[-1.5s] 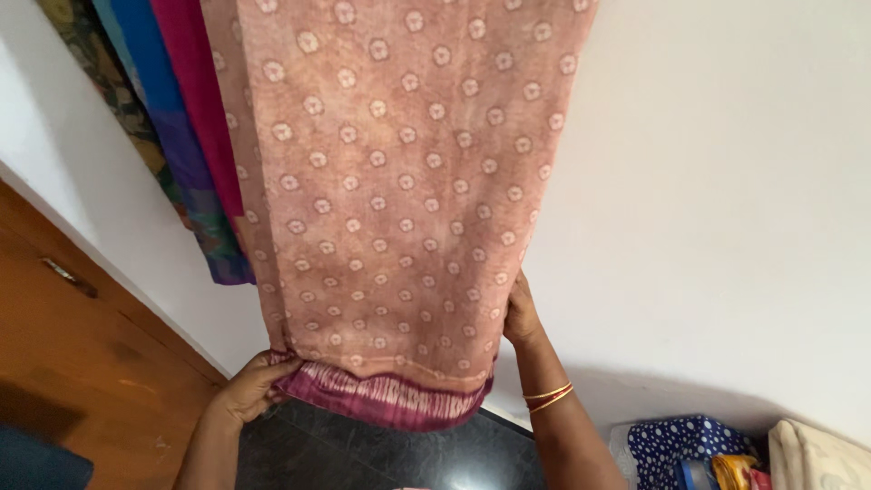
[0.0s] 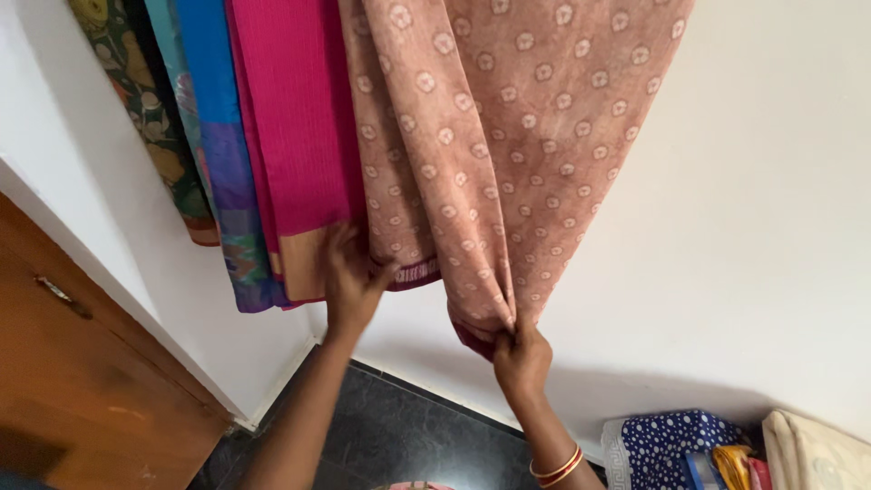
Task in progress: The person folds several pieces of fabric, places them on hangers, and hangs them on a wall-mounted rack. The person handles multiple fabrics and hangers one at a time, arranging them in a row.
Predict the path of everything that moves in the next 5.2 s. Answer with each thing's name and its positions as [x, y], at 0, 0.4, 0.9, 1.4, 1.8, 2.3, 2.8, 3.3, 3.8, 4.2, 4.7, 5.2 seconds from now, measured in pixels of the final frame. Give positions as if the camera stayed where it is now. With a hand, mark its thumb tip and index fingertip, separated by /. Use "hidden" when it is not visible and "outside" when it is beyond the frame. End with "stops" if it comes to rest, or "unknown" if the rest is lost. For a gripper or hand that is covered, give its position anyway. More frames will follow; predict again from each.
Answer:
pink dotted saree with maroon border: [504, 150] [488, 175] [479, 158] [429, 201] [429, 201] [429, 201] [452, 179] [443, 187] [450, 186] [449, 198] [427, 188] [427, 188]
left hand: [396, 269]/[349, 232] [386, 293]/[388, 287] [333, 332]/[337, 335] [452, 425]/[453, 420] outside/[582, 482] [564, 396]/[552, 384] [391, 230]/[351, 207] [359, 254]/[357, 252] [350, 252]/[353, 253] [366, 260]/[339, 246] [543, 362]/[538, 342] outside
right hand: [508, 334]/[513, 300] [414, 390]/[419, 339] [466, 358]/[474, 331] [580, 443]/[605, 418] outside [690, 467]/[691, 439] [534, 249]/[558, 224] [586, 254]/[538, 235] [588, 269]/[551, 244] [548, 307]/[555, 293] [671, 418]/[668, 410] outside

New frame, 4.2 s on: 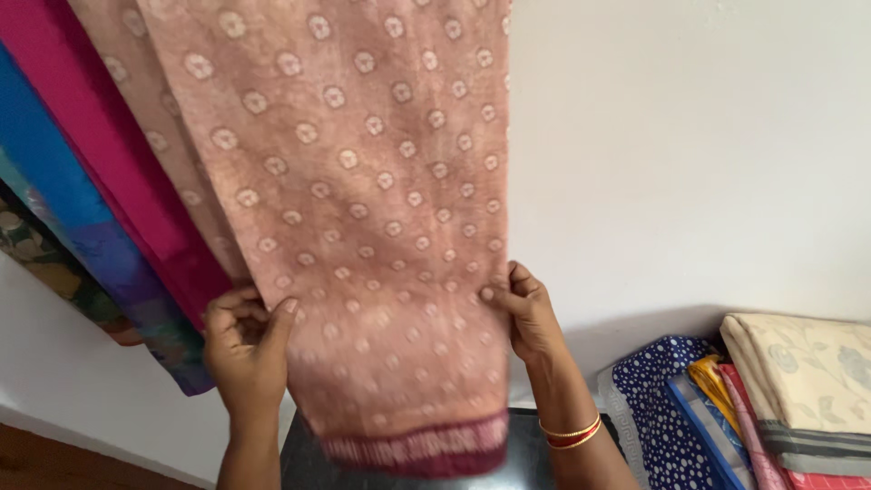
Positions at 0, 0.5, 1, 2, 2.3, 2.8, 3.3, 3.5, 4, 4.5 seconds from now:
pink dotted saree with maroon border: [361, 218] [332, 218] [332, 218] hidden hidden hidden hidden hidden hidden hidden
left hand: [293, 306]/[260, 301] [495, 345]/[485, 328] outside/[780, 459] [783, 444]/[810, 405] [771, 435]/[790, 400] [749, 426]/[769, 394] [748, 426]/[766, 393] [752, 426]/[771, 393] stops
right hand: [487, 292]/[490, 276] [626, 352]/[622, 345] outside outside/[812, 486] outside/[825, 487] outside outside outside outside outside

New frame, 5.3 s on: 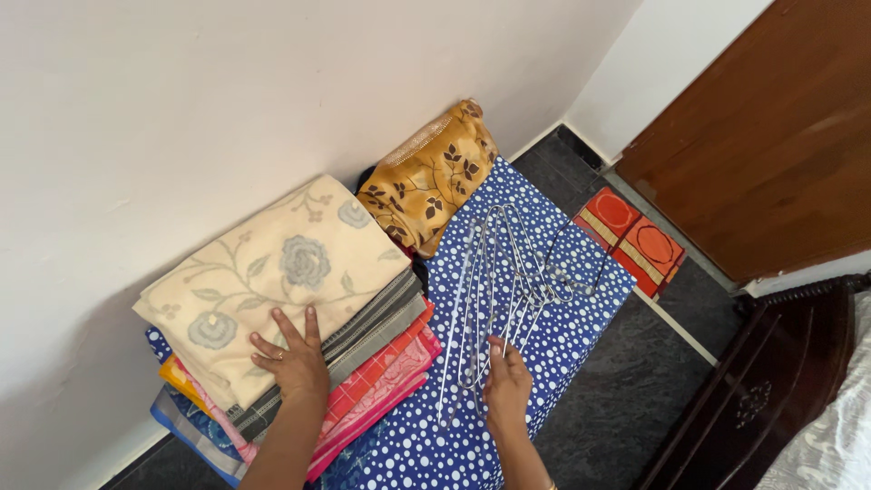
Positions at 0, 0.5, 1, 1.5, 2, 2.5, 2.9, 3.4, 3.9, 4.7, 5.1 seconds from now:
cream floral saree with grey border: [282, 293] [282, 293] [282, 293] [282, 293] [274, 302] [277, 306] [234, 281] [293, 290] [259, 317] [293, 306] [336, 305]
metal wire hanger: [470, 333] [455, 343] [459, 344] [510, 334] stops
left hand: [305, 354]/[308, 307] [308, 356]/[314, 309] [304, 362]/[309, 313] [287, 355]/[300, 316] [266, 335]/[283, 308] [244, 333]/[272, 304] [177, 273]/[212, 229] [65, 298]/[128, 227] [76, 372]/[23, 277] [183, 197]/[141, 164] [333, 310]/[317, 261]
right hand: [494, 349]/[487, 342] [492, 365]/[486, 354] [477, 378]/[490, 364] [461, 392]/[490, 376] [437, 406]/[452, 393] [357, 384]/[367, 369] [251, 474]/[311, 400] [312, 430]/[356, 414] [344, 470]/[403, 422] [530, 321]/[534, 312] [391, 333]/[413, 307]

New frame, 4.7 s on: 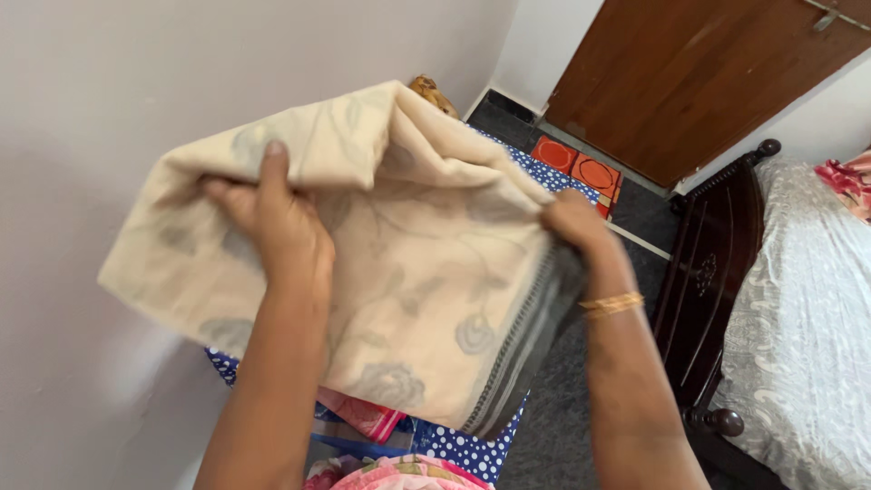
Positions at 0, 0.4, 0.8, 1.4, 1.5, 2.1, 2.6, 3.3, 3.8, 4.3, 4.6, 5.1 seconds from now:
cream floral saree with grey border: [361, 259] [368, 278] [366, 280] [370, 283] [371, 276] [367, 278] [365, 282] [360, 266] [354, 268] [347, 274] stops
metal wire hanger: [523, 256] [523, 256] [523, 256] [523, 256] [523, 256] [523, 256] [523, 256] [523, 256] [523, 256] [523, 256] [521, 265] [526, 289]
left hand: [281, 159]/[227, 148] [370, 281]/[341, 244] [375, 293]/[342, 250] [375, 290]/[344, 248] [378, 287]/[352, 244] [416, 295]/[395, 254] [414, 299]/[393, 257] [438, 298]/[412, 266] [390, 285]/[374, 287] [388, 277]/[369, 290] stops
right hand: [548, 219]/[547, 215] [425, 286]/[436, 259] [448, 298]/[484, 289] [454, 280]/[488, 259] [455, 268]/[487, 247] [467, 255]/[476, 253] [479, 290]/[481, 291] [444, 339]/[453, 314] [439, 343]/[433, 325] [517, 284]/[526, 276] [515, 277]/[526, 272] [538, 272]/[532, 280]

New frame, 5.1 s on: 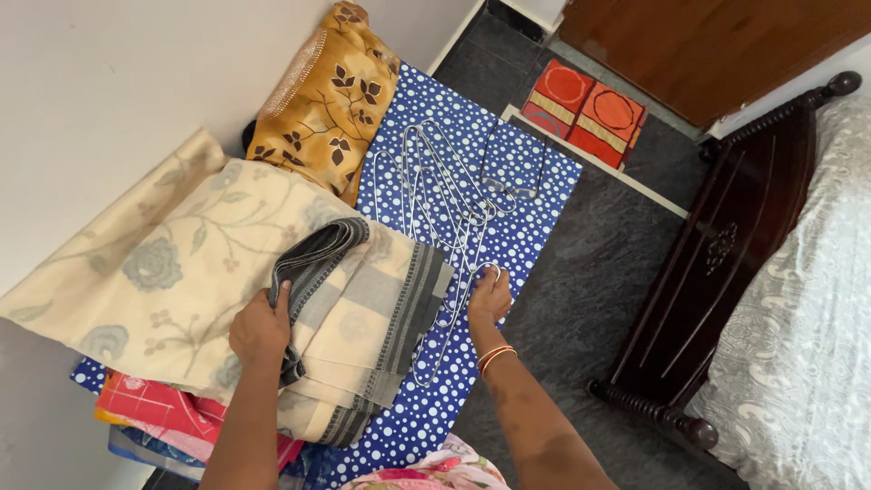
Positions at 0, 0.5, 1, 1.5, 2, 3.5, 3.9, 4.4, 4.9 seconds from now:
cream floral saree with grey border: [234, 286] [236, 287] [237, 286] [238, 285] [234, 289] [230, 285] [234, 279] [195, 290] [190, 302]
metal wire hanger with dark tip: hidden hidden [430, 254] [434, 252] [417, 253] [363, 300] [371, 317] [335, 337] [275, 345]
metal wire hanger: [453, 306] [454, 306] [426, 319] stops
left hand: [286, 285]/[272, 295] [288, 283]/[275, 292] [288, 282]/[274, 290] [290, 281]/[278, 293] [289, 280]/[279, 294] [294, 283]/[290, 289] [294, 290]/[292, 279] [283, 332]/[289, 311] [266, 326]/[298, 315]
right hand: [491, 267]/[486, 274] [482, 263]/[483, 266] [462, 239]/[473, 237] [458, 237]/[469, 227] [430, 236]/[434, 238] [345, 315]/[347, 285] [363, 341]/[379, 308] [320, 374]/[336, 331] [260, 361]/[266, 323]

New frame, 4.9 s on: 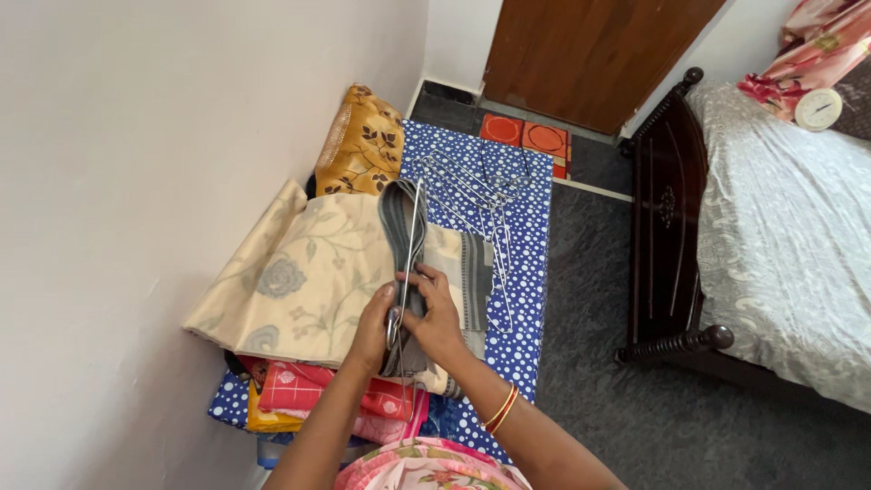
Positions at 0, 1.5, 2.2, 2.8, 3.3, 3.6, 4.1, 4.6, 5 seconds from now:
cream floral saree with grey border: [333, 283] [363, 285] [352, 291] [358, 291] [374, 283] [381, 296] [386, 293] [388, 289] [401, 254]
metal wire hanger with dark tip: [408, 293] [328, 286] [336, 308] [329, 308] [260, 259] [241, 257] [278, 261] [291, 251] [231, 197]
left hand: [390, 292]/[406, 283] [333, 268]/[339, 269] [318, 301]/[318, 295] [319, 303]/[314, 294] [250, 252]/[265, 261] [226, 249]/[235, 254] [284, 255]/[290, 261] [279, 244]/[291, 250] [174, 167]/[199, 164]
right hand: [398, 311]/[399, 275] [507, 301]/[497, 259] [483, 282]/[465, 289] [502, 291]/[518, 269] [511, 302]/[506, 296] [522, 317]/[521, 317] [516, 308]/[516, 304] [519, 299]/[520, 295] [535, 278]/[533, 273]

